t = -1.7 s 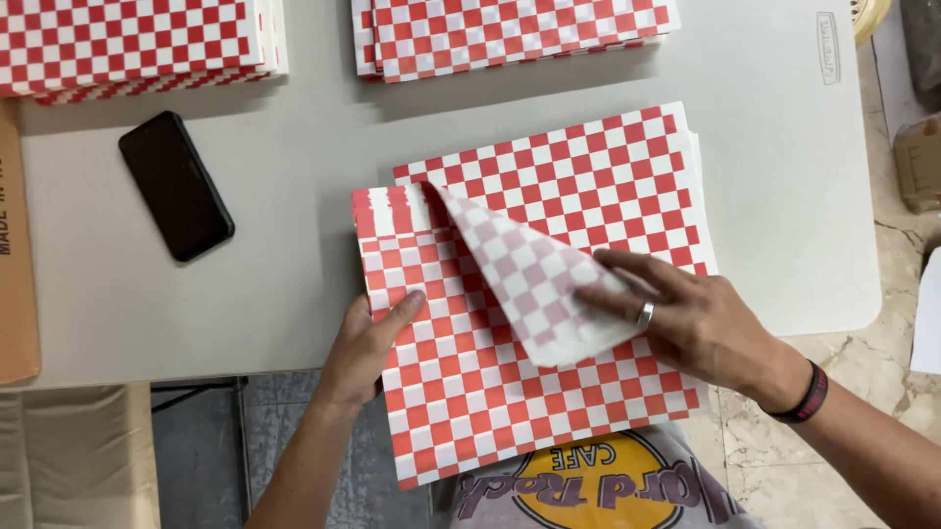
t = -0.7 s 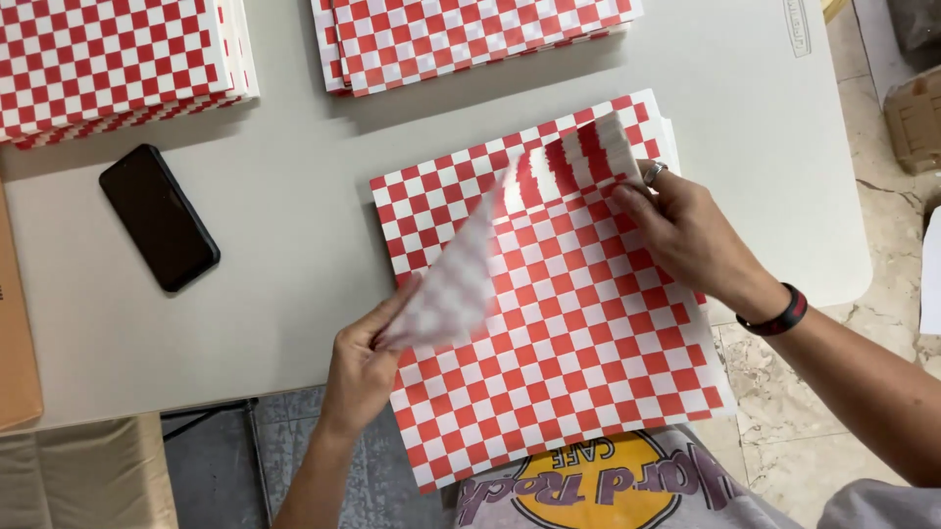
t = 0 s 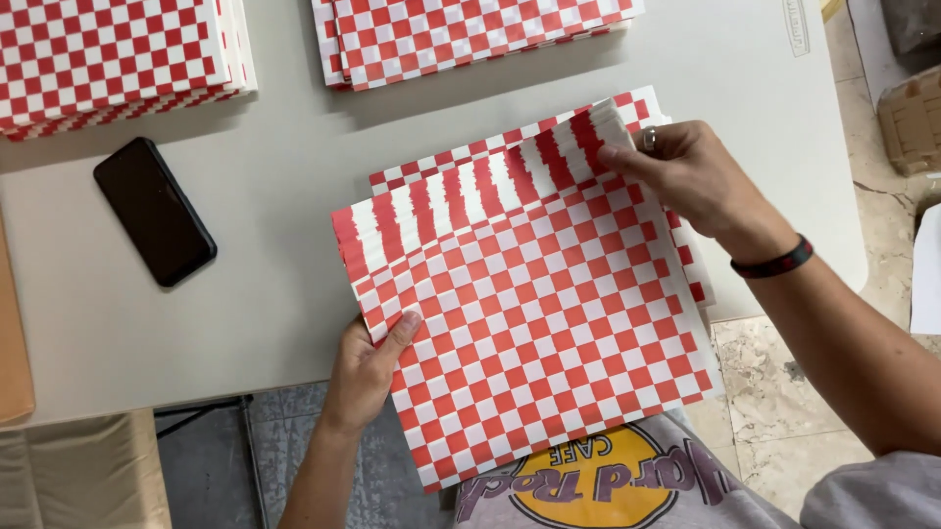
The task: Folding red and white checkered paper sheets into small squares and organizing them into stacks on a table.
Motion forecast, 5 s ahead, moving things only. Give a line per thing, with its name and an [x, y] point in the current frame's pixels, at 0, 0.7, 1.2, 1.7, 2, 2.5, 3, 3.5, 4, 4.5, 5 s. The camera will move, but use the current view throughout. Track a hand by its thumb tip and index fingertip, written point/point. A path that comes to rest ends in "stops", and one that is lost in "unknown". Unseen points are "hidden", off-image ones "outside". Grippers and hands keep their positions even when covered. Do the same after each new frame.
bundle of red and white checkered paper sheets: [532, 298] [521, 311] [510, 248] [505, 238] [544, 257] [536, 234] [543, 232] [549, 247] [529, 228] [532, 243] [539, 260]
left hand: [419, 310]/[427, 312] [409, 307]/[423, 300] [368, 321]/[381, 296] [379, 295]/[351, 252] [395, 304]/[398, 281] [430, 221]/[423, 213] [404, 270]/[385, 226] [401, 304]/[377, 269] [410, 277]/[392, 236] [463, 393]/[376, 263] [466, 390]/[411, 291]
right hand: [590, 152]/[605, 181] [636, 136]/[604, 159] [698, 229]/[690, 202] [696, 252]/[697, 222] [708, 209]/[709, 179] [652, 169]/[653, 166] [700, 230]/[699, 195] [736, 261]/[779, 222] [689, 169]/[682, 165] [647, 120]/[655, 64] [635, 123]/[639, 125]

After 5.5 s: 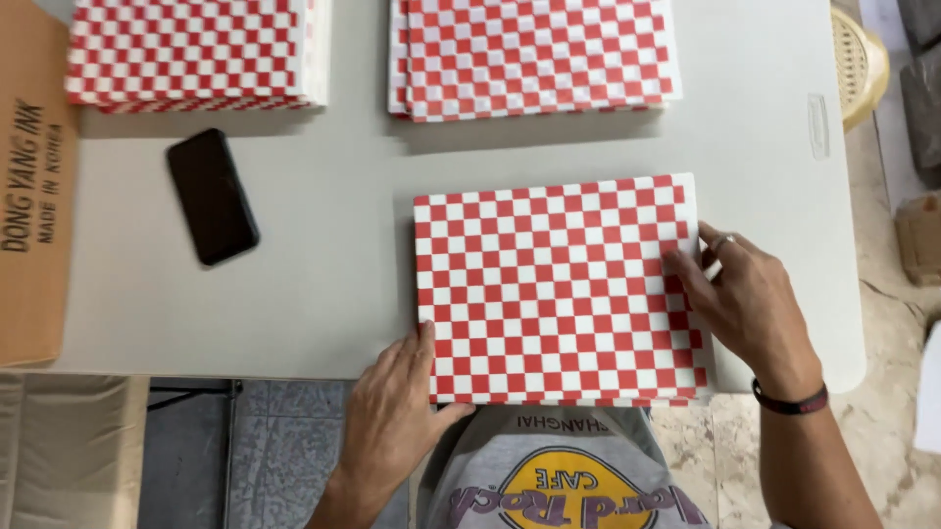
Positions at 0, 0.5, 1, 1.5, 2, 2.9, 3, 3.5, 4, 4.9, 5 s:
left hand: [475, 411]/[425, 323] [420, 152]/[408, 105] [433, 123]/[436, 113] [432, 120]/[430, 105] [432, 112]/[433, 101] [430, 110]/[429, 102] [429, 110]/[430, 104] [432, 113]/[433, 98] [563, 184]/[572, 195] [637, 213]/[618, 177] [635, 215]/[621, 176]
right hand: [672, 258]/[697, 229] [720, 74]/[720, 68] [665, 96]/[670, 78] [661, 101]/[666, 87] [663, 101]/[666, 86] [672, 94]/[672, 80] [673, 97]/[673, 81] [671, 94]/[675, 78] [432, 360]/[406, 289] [667, 238]/[666, 198] [662, 242]/[660, 200]

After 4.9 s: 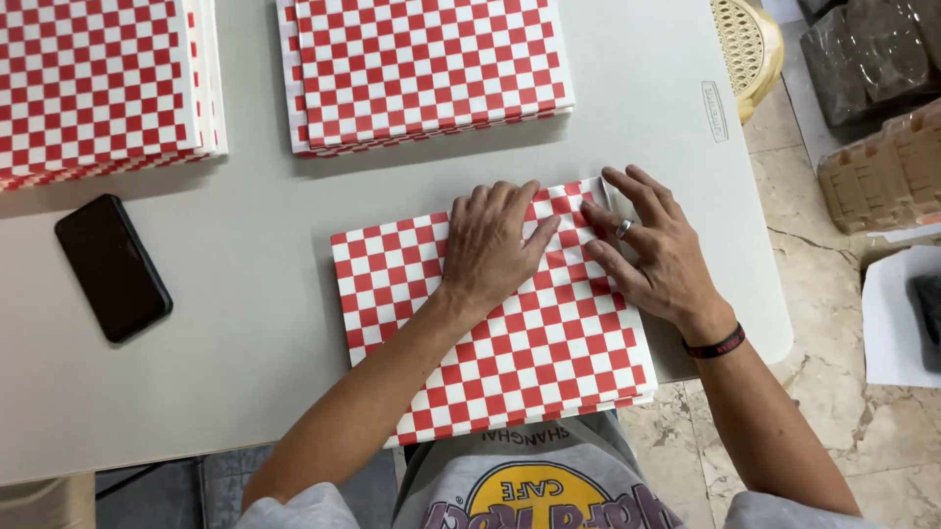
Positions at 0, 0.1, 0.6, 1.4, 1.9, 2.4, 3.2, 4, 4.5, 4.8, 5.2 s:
left hand: [557, 223]/[536, 188] [555, 224]/[537, 186] [539, 199]/[526, 240] [527, 193]/[529, 217] [544, 216]/[527, 229] [542, 208]/[523, 246] [543, 210]/[526, 232] [537, 197]/[516, 235] [528, 187]/[520, 217] [540, 206]/[515, 230] [537, 205]/[514, 229]
right hand: [588, 245]/[583, 204] [584, 249]/[577, 206] [642, 216]/[612, 176] [616, 219]/[582, 196] [611, 219]/[569, 204] [618, 212]/[588, 187] [615, 213]/[580, 196] [621, 210]/[582, 197] [630, 209]/[589, 194] [614, 215]/[575, 202] [615, 223]/[569, 209]

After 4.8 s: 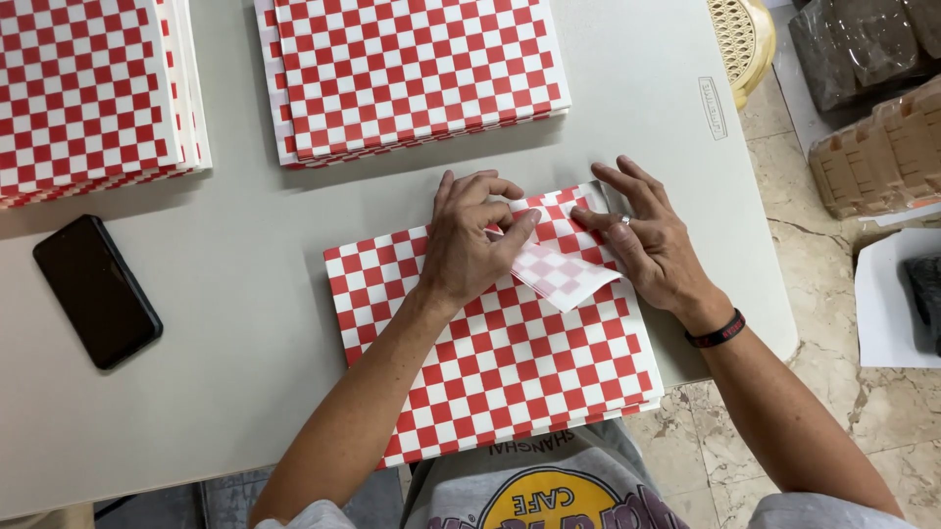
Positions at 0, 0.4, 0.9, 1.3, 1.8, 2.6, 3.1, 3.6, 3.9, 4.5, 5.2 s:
left hand: [537, 216]/[513, 240] [535, 215]/[512, 240] [536, 218]/[511, 246] [543, 219]/[518, 199] [539, 218]/[514, 237] [534, 218]/[513, 240] [539, 216]/[514, 242] [533, 205]/[517, 247] [536, 211]/[517, 239] [541, 219]/[516, 244] [541, 220]/[518, 202]
right hand: [614, 224]/[574, 209] [616, 232]/[568, 218] [623, 218]/[580, 205] [651, 213]/[602, 180] [627, 223]/[583, 195] [616, 228]/[573, 210] [618, 221]/[579, 201] [631, 212]/[588, 199] [618, 221]/[576, 206] [638, 212]/[608, 175] [645, 209]/[602, 183]

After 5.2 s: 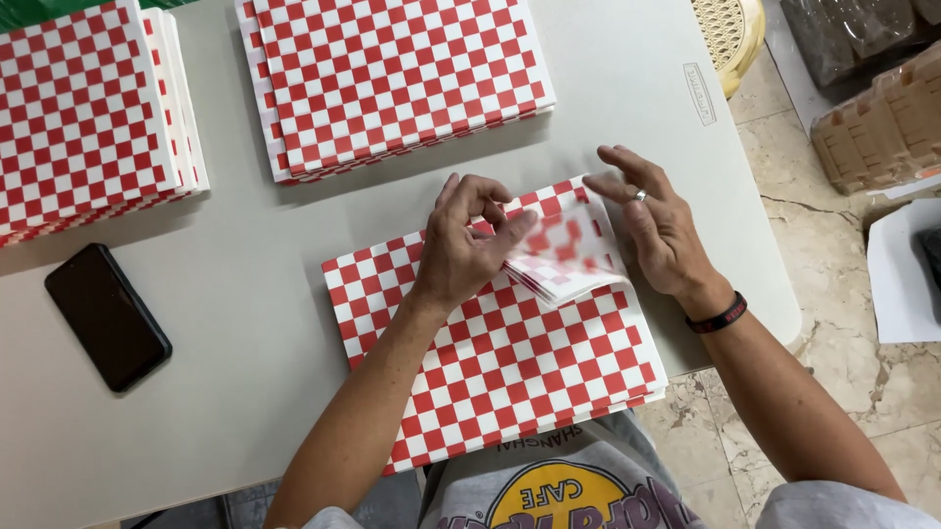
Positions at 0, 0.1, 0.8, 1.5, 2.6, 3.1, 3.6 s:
left hand: [530, 218]/[506, 202] [522, 204]/[509, 245] [530, 210]/[514, 208] [543, 227]/[521, 204] [542, 237]/[519, 245] [541, 226]/[520, 260] [544, 239]/[525, 189]
right hand: [633, 200]/[589, 177] [620, 205]/[578, 192] [631, 198]/[585, 180] [618, 181]/[596, 143] [595, 216]/[575, 185] [607, 208]/[587, 182] [634, 243]/[619, 241]

